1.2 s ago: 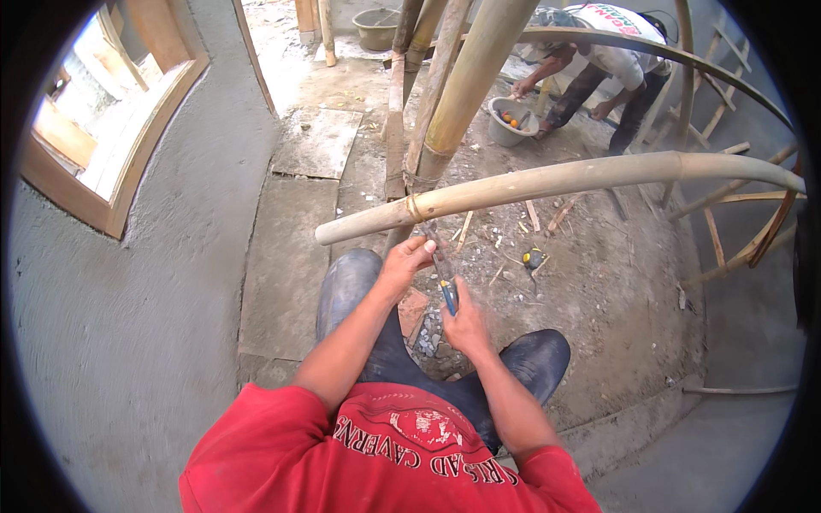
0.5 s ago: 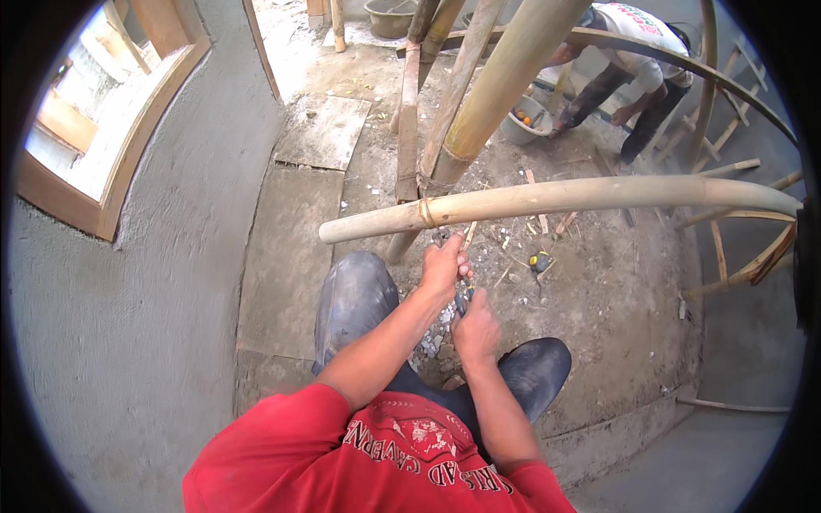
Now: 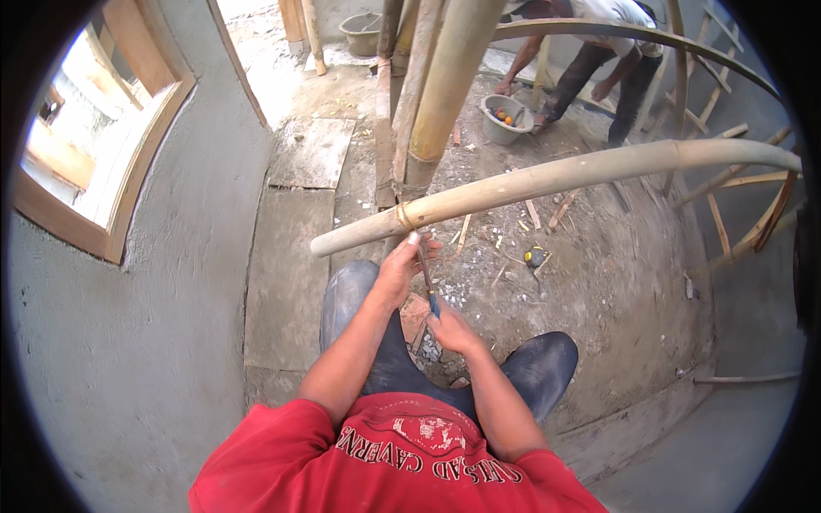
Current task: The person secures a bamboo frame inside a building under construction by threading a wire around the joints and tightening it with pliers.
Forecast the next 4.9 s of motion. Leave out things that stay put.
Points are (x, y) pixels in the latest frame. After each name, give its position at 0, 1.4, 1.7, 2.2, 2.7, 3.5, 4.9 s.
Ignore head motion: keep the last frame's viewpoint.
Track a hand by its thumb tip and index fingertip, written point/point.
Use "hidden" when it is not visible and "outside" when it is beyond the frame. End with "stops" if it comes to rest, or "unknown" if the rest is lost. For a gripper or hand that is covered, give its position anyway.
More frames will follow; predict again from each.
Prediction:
blue-handled metal pliers: (427, 280) (436, 354) (519, 321) (614, 303) (532, 329) stops
left hand: (414, 236)/(429, 236) (407, 227)/(421, 203) (412, 239)/(384, 205) (451, 247)/(450, 231) (440, 234)/(451, 223) (493, 214)/(500, 181) (524, 332)/(518, 343)
right hand: (425, 319)/(432, 296) (425, 387)/(414, 360) (479, 349)/(486, 318) (600, 319)/(607, 308) (496, 344)/(497, 347) (571, 368)/(555, 375) (616, 394)/(609, 387)

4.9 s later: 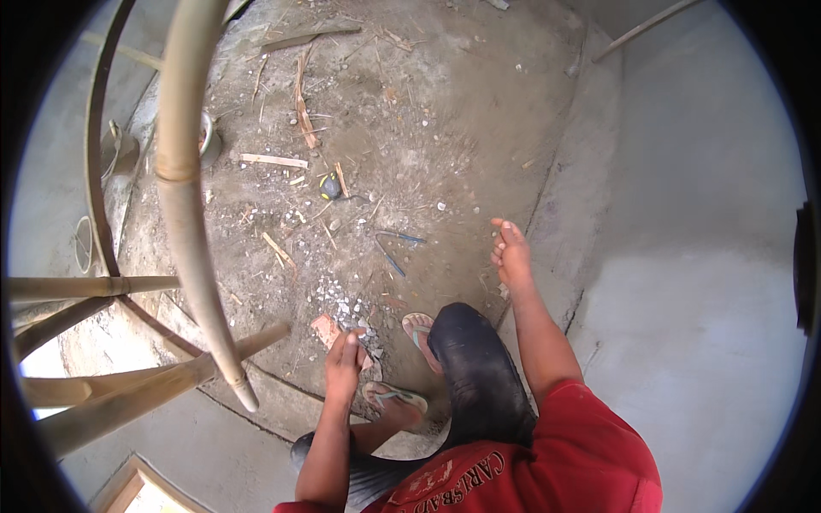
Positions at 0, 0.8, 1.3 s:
left hand: (352, 337)/(364, 335) (384, 417)/(388, 388) outside
right hand: (504, 225)/(493, 223) (779, 200)/(764, 183) (606, 511)/(572, 496)

